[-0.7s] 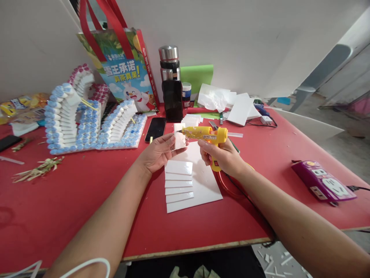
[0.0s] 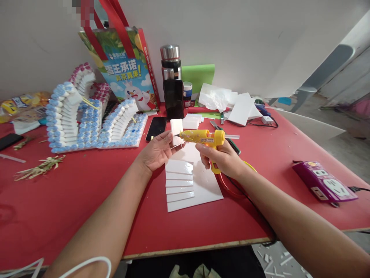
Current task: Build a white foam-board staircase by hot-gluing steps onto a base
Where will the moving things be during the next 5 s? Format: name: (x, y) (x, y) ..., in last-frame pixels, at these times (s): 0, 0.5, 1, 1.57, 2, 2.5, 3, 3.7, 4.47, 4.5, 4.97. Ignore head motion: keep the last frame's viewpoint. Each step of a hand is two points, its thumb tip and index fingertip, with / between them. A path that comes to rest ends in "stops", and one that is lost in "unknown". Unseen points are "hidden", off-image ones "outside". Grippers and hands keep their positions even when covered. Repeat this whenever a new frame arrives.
yellow hot glue gun: (209, 139) (206, 140) (205, 141) (218, 133) (218, 133) (218, 133) (216, 135) (212, 137) (209, 141) stops
left hand: (173, 133)/(174, 134) (172, 131)/(176, 129) (168, 128)/(173, 126) (175, 135)/(180, 132) (177, 137)/(182, 133) (178, 138)/(184, 134) (178, 137)/(183, 133) (174, 135)/(177, 132) (171, 132)/(174, 128) stops
right hand: (197, 145)/(200, 156) (195, 149)/(195, 157) (193, 151)/(201, 163) (206, 136)/(208, 152) (205, 137)/(212, 158) (204, 138)/(212, 157) (203, 139)/(212, 158) (199, 144)/(206, 159) (195, 149)/(193, 153) stops

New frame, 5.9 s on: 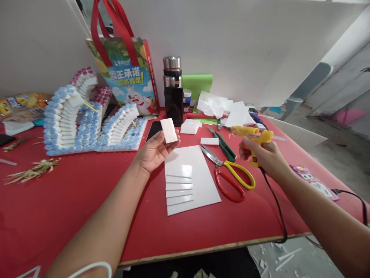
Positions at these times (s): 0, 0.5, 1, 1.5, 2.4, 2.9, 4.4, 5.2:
yellow hot glue gun: (256, 136) (255, 142) (254, 148) stops
small white foam step: (169, 130) (171, 132) (184, 135) (191, 150) (180, 163) stops
left hand: (165, 131)/(171, 128) (167, 134)/(173, 130) (179, 141)/(184, 134) (181, 153)/(189, 151) (172, 157)/(164, 174) (174, 159)/(161, 175) (174, 159)/(165, 175) (175, 160)/(167, 175)

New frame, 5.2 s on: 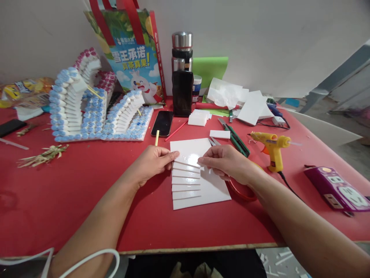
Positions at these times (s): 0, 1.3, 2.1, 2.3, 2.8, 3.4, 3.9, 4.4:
left hand: (182, 152)/(173, 167) (183, 153)/(174, 167) (186, 157)/(175, 164) (185, 156)/(174, 165) (185, 156)/(175, 164) (186, 155)/(175, 164) (186, 159)/(176, 162) (184, 156)/(174, 163)
right hand: (197, 160)/(209, 165) (197, 160)/(208, 166) (194, 163)/(209, 166) (195, 162)/(209, 166) (195, 160)/(210, 165) (193, 163)/(207, 167) (196, 155)/(208, 164) (207, 147)/(214, 158)

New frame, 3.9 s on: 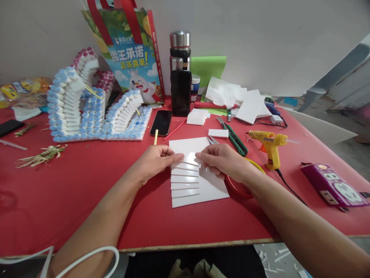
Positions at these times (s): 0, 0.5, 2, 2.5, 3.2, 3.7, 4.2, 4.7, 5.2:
yellow hot glue gun: (271, 142) (271, 142) (271, 142) (271, 142) (271, 142) (271, 142) (274, 137) (231, 119) (234, 126)
small white foam step: (187, 158) (188, 156) (168, 149) (183, 159) stops
small white foam step: (218, 133) (218, 133) hidden (220, 132) (211, 130) (173, 120) (167, 119) (172, 122) (183, 130)
white foam-board base with staircase: (197, 172) (197, 172) (185, 180) (190, 173) (195, 175) stops
left hand: (184, 158)/(174, 161) (183, 155)/(173, 162) (164, 142)/(164, 148) (176, 152)/(167, 159) (204, 132)/(207, 124) (167, 114)/(176, 108) (163, 118)/(171, 112) (168, 120)/(178, 120) (179, 129)/(188, 131)
right hand: (195, 154)/(206, 163) (206, 146)/(213, 157) (237, 115)/(230, 128) (229, 135)/(226, 119) (217, 138)/(209, 140) (250, 143)/(267, 160) (263, 140)/(261, 147) (217, 125)/(212, 140) (219, 133)/(216, 147)

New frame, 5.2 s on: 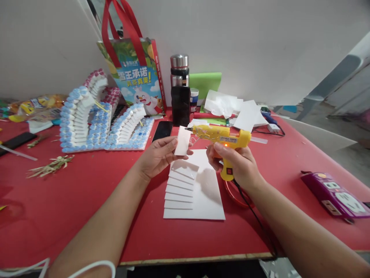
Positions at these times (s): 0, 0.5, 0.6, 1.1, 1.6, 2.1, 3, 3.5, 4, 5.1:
yellow hot glue gun: (228, 139) (227, 140) (227, 140) (228, 141) (226, 141) (221, 144) (212, 150) (214, 149) (224, 142) (222, 143)
small white foam step: (183, 141) (184, 143) (184, 144) (184, 144) (184, 143) (182, 140) (174, 133) (171, 132) (183, 142) (182, 142)
left hand: (179, 141)/(187, 142) (181, 143)/(188, 142) (181, 143)/(188, 142) (181, 144)/(187, 141) (181, 143)/(187, 142) (177, 140)/(183, 137) (171, 136)/(177, 131) (168, 133)/(172, 131) (179, 144)/(184, 138) (178, 143)/(183, 137)
right hand: (215, 145)/(213, 158) (214, 145)/(214, 160) (214, 145)/(215, 160) (214, 146)/(215, 161) (212, 147)/(218, 168) (208, 150)/(216, 170) (201, 159)/(212, 176) (205, 158)/(206, 172) (212, 147)/(213, 162) (209, 149)/(217, 171)

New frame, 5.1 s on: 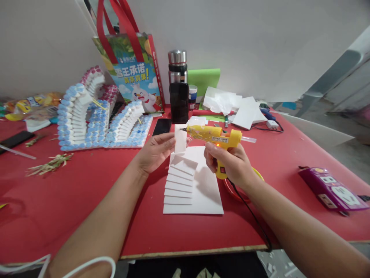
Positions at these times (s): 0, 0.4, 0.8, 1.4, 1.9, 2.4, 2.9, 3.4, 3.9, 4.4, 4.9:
yellow hot glue gun: (220, 138) (215, 141) (212, 143) (208, 145) (216, 140) (269, 141) (269, 147) stops
small white foam step: (180, 138) (178, 135) (175, 133) (171, 130) (167, 130) (172, 132) (179, 136) (188, 138) (193, 146) (188, 153) (184, 158)
left hand: (176, 139)/(182, 134) (174, 137)/(177, 132) (172, 135)/(176, 130) (168, 132)/(173, 128) (163, 129)/(167, 127) (168, 132)/(173, 129) (175, 138)/(178, 133) (185, 146)/(189, 137) (188, 150)/(195, 144) (175, 136)/(175, 146) (175, 146)/(172, 160)
right hand: (207, 144)/(214, 167) (203, 148)/(212, 166) (201, 151)/(212, 170) (198, 154)/(207, 169) (205, 146)/(205, 160) (254, 143)/(261, 156) (256, 152)/(264, 156) (242, 146)/(244, 127) (198, 150)/(197, 142) (197, 160)/(201, 152) (193, 165)/(198, 158)

